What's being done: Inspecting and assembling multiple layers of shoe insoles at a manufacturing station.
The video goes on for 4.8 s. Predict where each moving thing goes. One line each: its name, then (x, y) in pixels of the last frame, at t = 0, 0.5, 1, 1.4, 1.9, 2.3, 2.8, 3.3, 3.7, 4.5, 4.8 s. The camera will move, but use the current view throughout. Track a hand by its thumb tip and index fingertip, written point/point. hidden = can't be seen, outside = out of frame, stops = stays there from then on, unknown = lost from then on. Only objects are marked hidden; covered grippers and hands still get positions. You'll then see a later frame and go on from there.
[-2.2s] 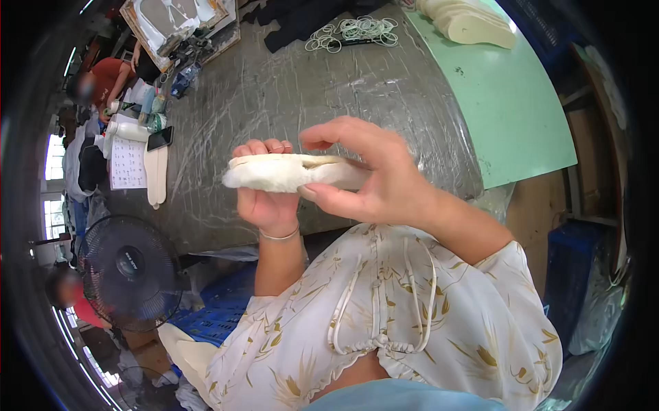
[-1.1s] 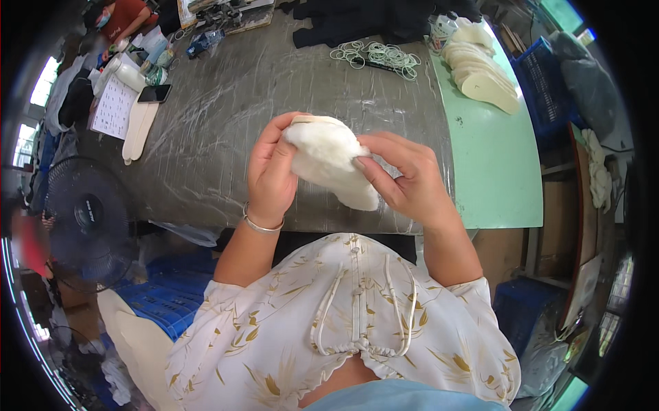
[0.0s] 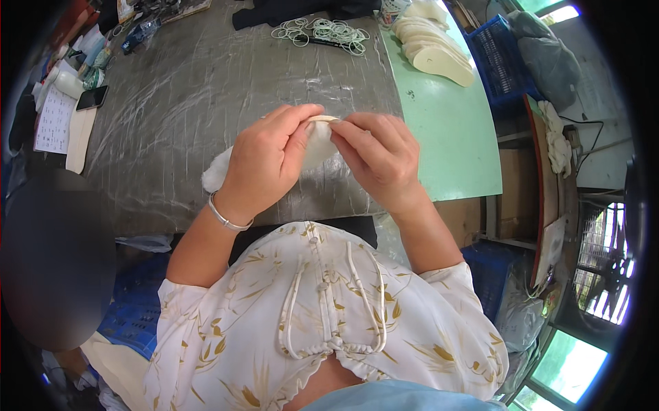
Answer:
fluffy white insole with cream foam backing: (314, 144) (313, 143) (320, 147) (322, 155) (306, 161) (298, 165) (287, 171) (288, 169) (281, 171) (265, 109) (261, 86)
left hand: (308, 126)/(318, 112) (299, 142)/(317, 112) (297, 152)/(315, 132) (311, 161)/(320, 144) (297, 170)/(288, 135) (284, 173)/(290, 162) (287, 169)/(285, 158) (290, 169)/(289, 162) (267, 179)/(267, 171) (244, 114)/(252, 112) (234, 106)/(262, 89)
right hand: (338, 138)/(340, 127) (346, 143)/(349, 138) (350, 137)/(357, 134) (357, 147)/(352, 118) (355, 148)/(351, 140) (349, 146)/(346, 128) (326, 157)/(322, 153) (306, 165)/(306, 147) (306, 163)/(305, 157) (353, 100)/(352, 83) (291, 128)/(288, 108)

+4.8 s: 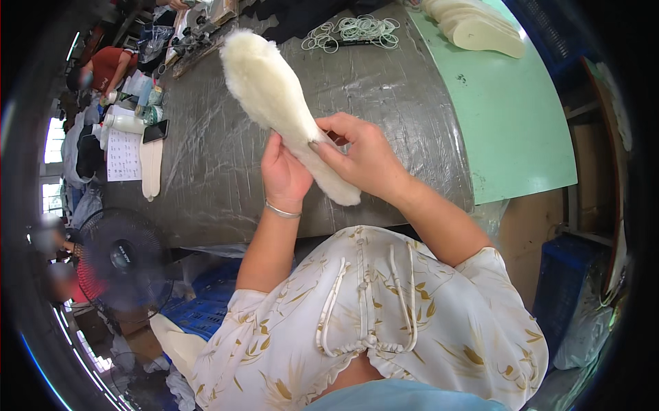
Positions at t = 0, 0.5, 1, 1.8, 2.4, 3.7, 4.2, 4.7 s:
fluffy white insole with cream foam backing: (284, 111) (296, 145) (281, 152) (255, 168) (252, 154) (321, 144) (346, 146) (353, 143)
left hand: (268, 132)/(290, 110) (251, 129)/(274, 130) (271, 125)/(278, 137) (270, 142)/(285, 142) (239, 155)/(268, 109) (259, 135)/(266, 122) (284, 126)/(273, 119) (344, 171)/(329, 125)
right hand: (317, 148)/(313, 127) (339, 173)/(336, 148) (326, 162)/(323, 152) (311, 170)/(307, 160) (330, 148)/(321, 137) (372, 131)/(372, 123) (391, 117)/(393, 108) (360, 166)/(358, 123)

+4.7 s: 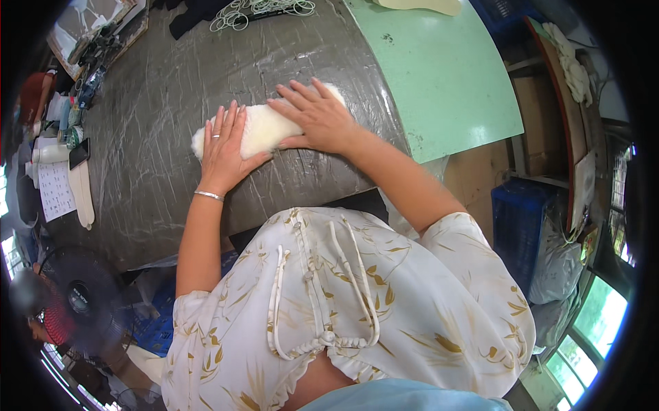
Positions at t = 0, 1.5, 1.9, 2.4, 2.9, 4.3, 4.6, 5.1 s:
fluffy white insole with cream foam backing: (266, 124) (355, 67) (412, 10) outside (421, 0) stops
left hand: (267, 154)/(243, 109) (321, 104)/(301, 62) (204, 163)/(199, 151) (180, 202)/(188, 206) (181, 269)/(188, 262) (220, 327)/(213, 329) (204, 363)/(195, 372) (200, 329)/(185, 326)
right hand: (282, 146)/(273, 100) (396, 67)/(392, 59) (427, 5)/outside outside (294, 158)/(284, 120) (193, 292)/(200, 282) (193, 291)/(200, 281) (210, 254)/(221, 246)

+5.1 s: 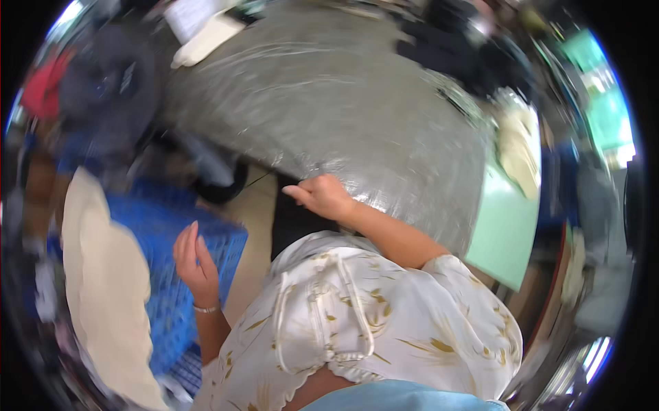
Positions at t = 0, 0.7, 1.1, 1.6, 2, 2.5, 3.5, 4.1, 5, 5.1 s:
brown cardboard sheet: hidden (443, 390) (443, 390) (443, 390) outside outside outside outside outside outside
batch of white insoles: hidden (448, 394) (448, 394) (448, 394) outside outside outside outside outside outside
left hand: (202, 244)/(191, 228) (353, 182)/(354, 151) (346, 163)/(346, 137) (346, 145)/(339, 119) (372, 130)/(362, 104) (458, 215)/(465, 190) (426, 267)/(431, 255) (402, 379)/(409, 364) (377, 379)/(382, 376) (380, 382)/(385, 379)
right hand: (289, 195)/(297, 199) (445, 220)/(463, 216) (445, 208)/(458, 205) (386, 351)/(387, 347) (302, 383)/(299, 380) (304, 397)/(301, 394) outside (298, 410)/(305, 409) (290, 399)/(297, 399) (292, 403)/(300, 404)

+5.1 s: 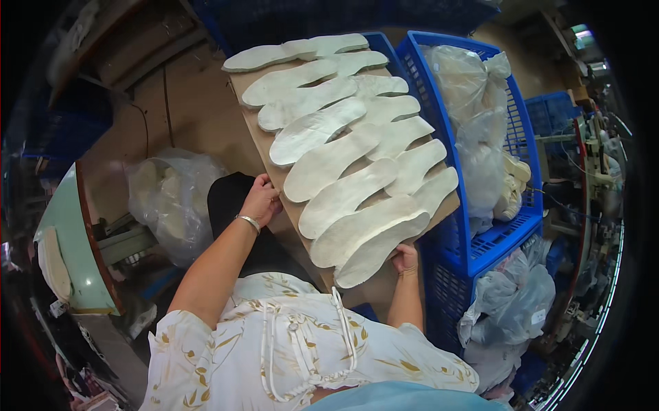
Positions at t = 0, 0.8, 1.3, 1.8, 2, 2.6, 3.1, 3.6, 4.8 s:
brown cardboard sheet: (343, 151) (110, 218) (154, 394) outside outside outside outside outside outside
batch of white insoles: (345, 142) (101, 229) (150, 375) (160, 388) (162, 384) (172, 389) (177, 389) (163, 393) outside
left hand: (279, 191)/(275, 177) (173, 319)/(159, 308) (221, 388)/(206, 386) (204, 387)/(198, 387) (200, 387)/(192, 386) outside outside outside outside
right hand: (397, 246)/(399, 227) (257, 123)/(220, 110) (103, 286)/(96, 284) (185, 358)/(169, 354) (178, 369)/(173, 366) (173, 364)/(167, 363) (182, 374)/(177, 373) (169, 388)/(164, 386) (153, 410)/(161, 402)

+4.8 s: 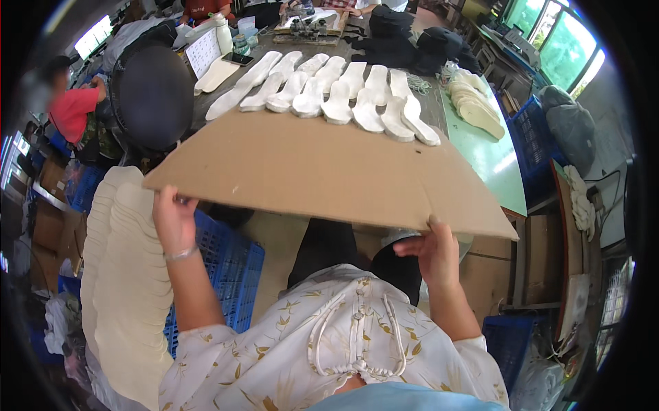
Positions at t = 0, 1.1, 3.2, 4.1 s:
brown cardboard sheet: (324, 170) (499, 333) hidden hidden
left hand: (176, 184)/(175, 168) (383, 265)/(385, 259) (285, 273)/(290, 280) (293, 242)/(291, 247)
right hand: (436, 214)/(414, 210) (515, 397)/(515, 381) (401, 335)/(398, 335) (369, 260)/(366, 263)

